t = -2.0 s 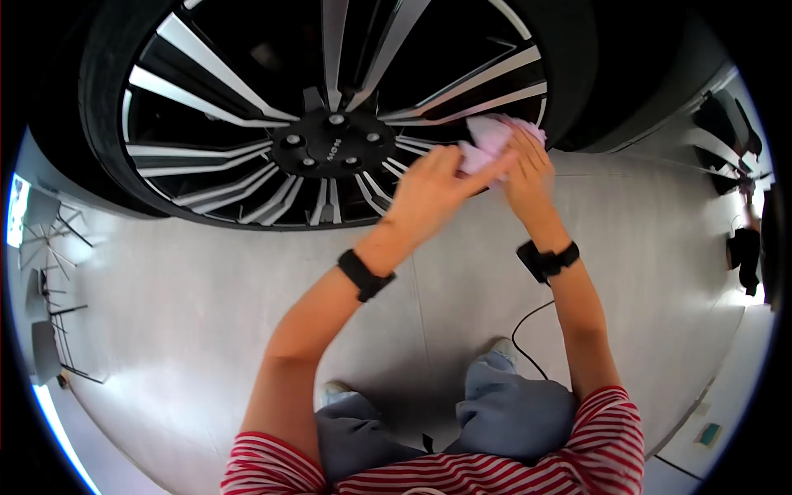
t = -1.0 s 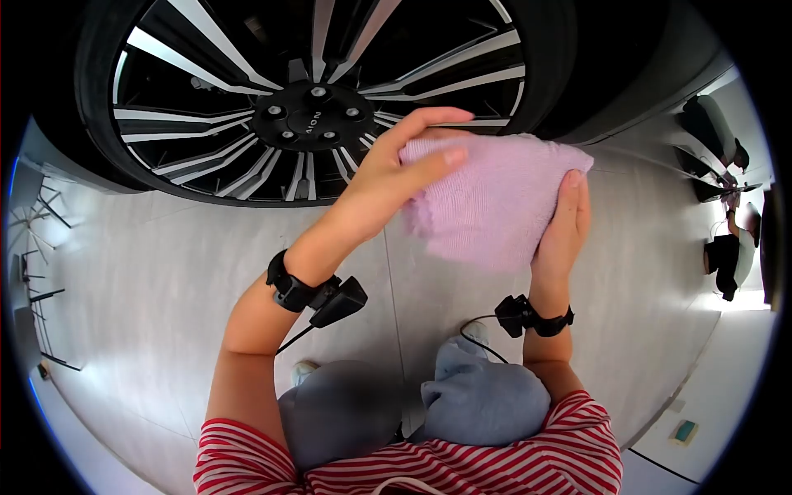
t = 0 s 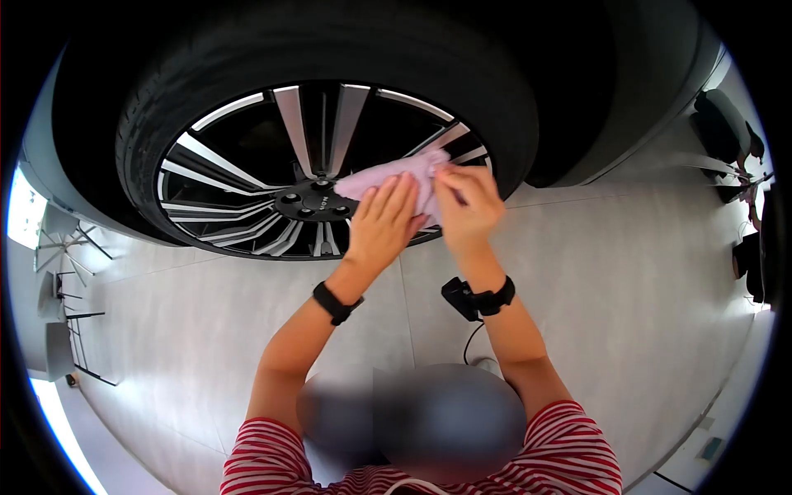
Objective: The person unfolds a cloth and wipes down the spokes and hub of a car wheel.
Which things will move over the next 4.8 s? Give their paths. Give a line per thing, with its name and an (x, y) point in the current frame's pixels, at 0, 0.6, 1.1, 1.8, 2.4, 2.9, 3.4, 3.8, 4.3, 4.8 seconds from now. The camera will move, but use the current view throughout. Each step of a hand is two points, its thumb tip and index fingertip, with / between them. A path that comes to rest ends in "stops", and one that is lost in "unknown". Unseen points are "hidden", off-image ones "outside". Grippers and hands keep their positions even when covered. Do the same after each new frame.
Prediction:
light purple cloth: (398, 183) (442, 171) (342, 205) (322, 207) (300, 212) (352, 218) (268, 168) (285, 131) (307, 143) (312, 171)
left hand: (422, 215)/(410, 181) (462, 214)/(461, 166) (380, 240)/(362, 199) (361, 233)/(337, 199) (333, 237)/(316, 212) (375, 242)/(362, 214) (306, 225)/(252, 168) (345, 189)/(300, 128) (369, 206)/(330, 133) (357, 202)/(341, 165)
right hand: (436, 173)/(441, 171) (480, 155)/(486, 151) (363, 193)/(362, 193) (333, 190)/(323, 188) (300, 208)/(291, 202) (371, 207)/(363, 205) (291, 124)/(258, 128) (322, 98)/(333, 93) (354, 100)/(343, 87) (349, 150)/(348, 151)

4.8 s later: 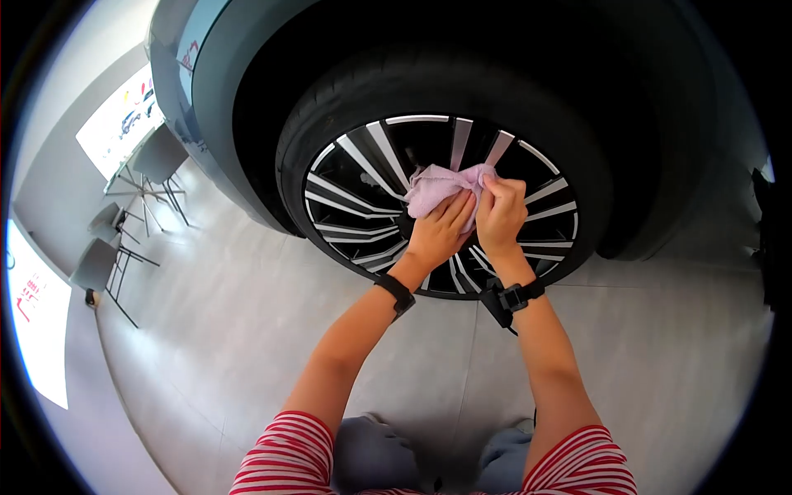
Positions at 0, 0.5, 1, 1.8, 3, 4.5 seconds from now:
light purple cloth: (449, 191) (451, 164) (430, 174) (372, 181) (440, 245) (509, 136)
left hand: (471, 230)/(469, 195) (474, 198)/(483, 167) (435, 217)/(446, 183) (383, 212)/(388, 183) (411, 337)/(451, 257) (452, 92)/(462, 70)
right hand: (484, 180)/(487, 178) (485, 170)/(488, 161) (461, 163)/(458, 158) (410, 185)/(406, 180) (446, 339)/(446, 338) (574, 141)/(588, 110)

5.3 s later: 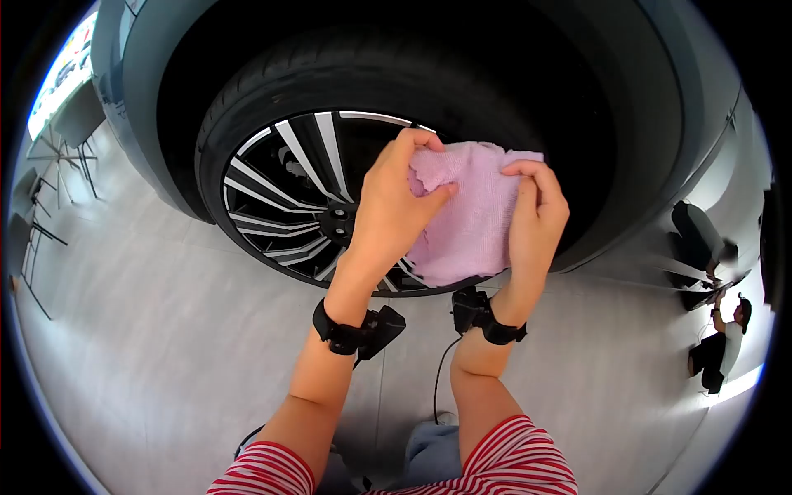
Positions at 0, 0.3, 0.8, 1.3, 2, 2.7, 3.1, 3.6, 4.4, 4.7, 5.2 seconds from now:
light purple cloth: (470, 213) (442, 217) (436, 201) (431, 177) (450, 144) (373, 122) (422, 111) (500, 206) (503, 252) (522, 230) (490, 272)
left hand: (453, 190)/(438, 147) (424, 192)/(419, 176) (410, 173)/(405, 162) (382, 158)/(400, 151) (441, 197)/(475, 171) (349, 175)/(356, 133) (412, 170)/(431, 119) (500, 258)/(516, 217) (492, 282)/(512, 253) (510, 278)/(523, 236) (473, 296)/(490, 273)
right hand: (524, 179)/(512, 172) (481, 183)/(472, 177) (482, 175)/(474, 165) (461, 167)/(482, 175) (491, 130)/(502, 130) (370, 123)/(378, 113) (455, 98)/(456, 92) (536, 204)/(540, 198) (529, 251)/(531, 246) (544, 241)/(545, 237) (518, 263)/(521, 260)

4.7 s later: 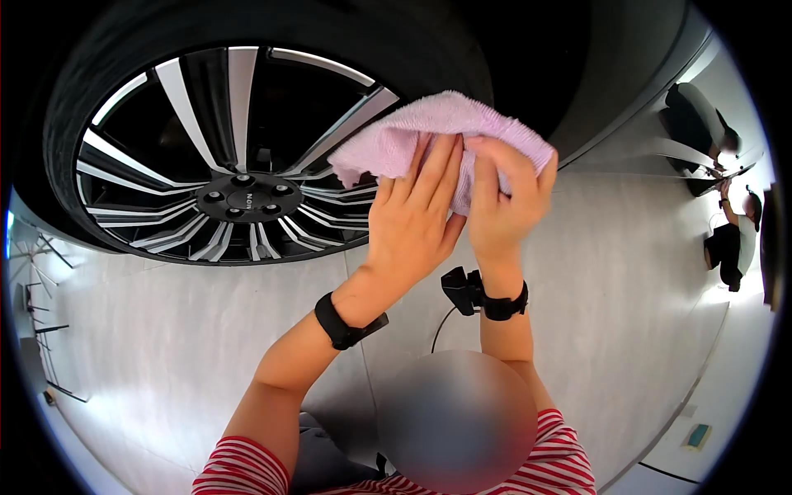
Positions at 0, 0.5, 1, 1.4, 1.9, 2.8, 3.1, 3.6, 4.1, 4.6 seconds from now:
light purple cloth: (439, 134) (436, 197) (437, 175) (412, 229) (377, 297) (360, 290) (379, 265) (377, 241) (349, 224) (372, 217)
left hand: (451, 211)/(448, 142) (426, 233)/(438, 199) (441, 222)/(452, 188) (402, 250)/(412, 227) (356, 304)/(355, 297) (345, 276)/(354, 277) (364, 286)/(369, 272) (365, 262)/(365, 257) (312, 241)/(311, 233) (334, 259)/(333, 252)
right hand: (481, 143)/(475, 138) (471, 178)/(475, 173) (478, 167)/(485, 158) (439, 218)/(442, 210) (373, 285)/(371, 280) (384, 269)/(379, 249) (398, 260)/(394, 248) (389, 233)/(396, 209) (336, 234)/(348, 195) (362, 239)/(355, 215)

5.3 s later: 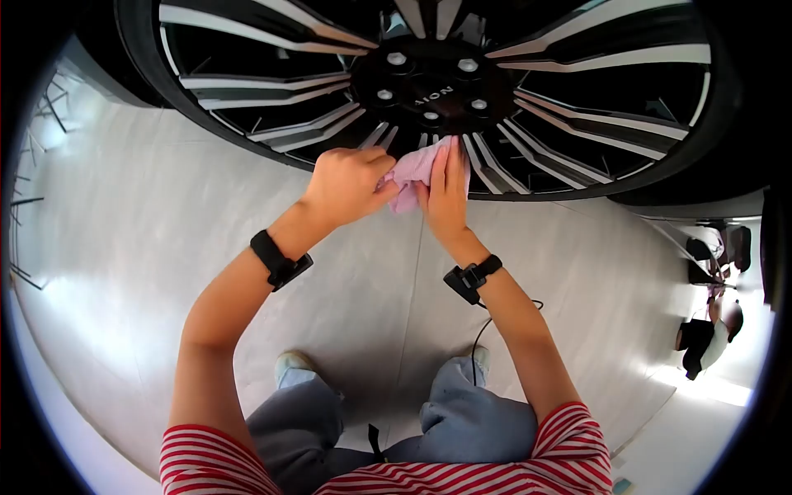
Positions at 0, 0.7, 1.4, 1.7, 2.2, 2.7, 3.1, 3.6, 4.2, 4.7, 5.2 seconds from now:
light purple cloth: (421, 172) (415, 194) (441, 223) (441, 207) (438, 208) (448, 213) (489, 206) (459, 202) (469, 218) (467, 224) (489, 202)
left hand: (386, 175)/(375, 171) (423, 177)/(427, 149) (447, 200)/(461, 184) (431, 161)/(439, 144) (439, 178)/(447, 162) (437, 180)/(450, 166) (473, 254)/(488, 185) (452, 197)/(464, 133) (481, 206)/(490, 191) (480, 199)/(504, 185) (500, 219)/(503, 187)
right hand: (418, 178)/(439, 146) (437, 190)/(453, 158) (471, 189)/(485, 180) (482, 198)/(459, 180) (457, 216)/(458, 175) (470, 200)/(469, 181) (514, 189)/(503, 186) (482, 203)/(490, 188) (498, 213)/(487, 192) (508, 209)/(519, 196) (521, 193)/(532, 188)

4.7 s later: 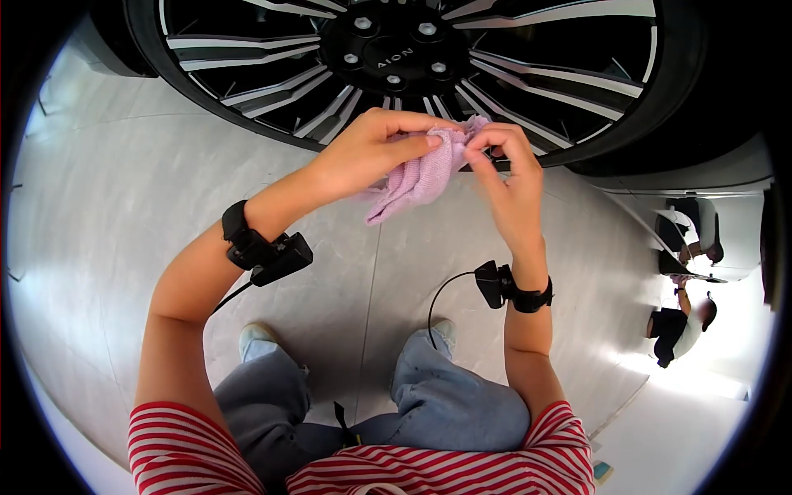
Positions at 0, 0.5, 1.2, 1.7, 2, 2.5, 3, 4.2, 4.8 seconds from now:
light purple cloth: (423, 168) (445, 149) (487, 159) (515, 143) (509, 119) (517, 120) (540, 126) (515, 187) (505, 198)
left hand: (435, 142)/(459, 133) (455, 162)/(459, 136) (447, 119)/(473, 135) (517, 200)/(546, 196) (495, 155)/(530, 134) (494, 131)/(524, 90) (521, 141)/(547, 103) (513, 172)/(540, 163) (517, 196)/(524, 170)
right hand: (464, 156)/(475, 144) (477, 142)/(487, 137) (520, 166)/(520, 148) (539, 133)/(538, 110) (551, 135)/(554, 111) (516, 125)/(527, 88) (550, 147)/(560, 129) (538, 174)/(554, 158) (538, 177)/(571, 149)

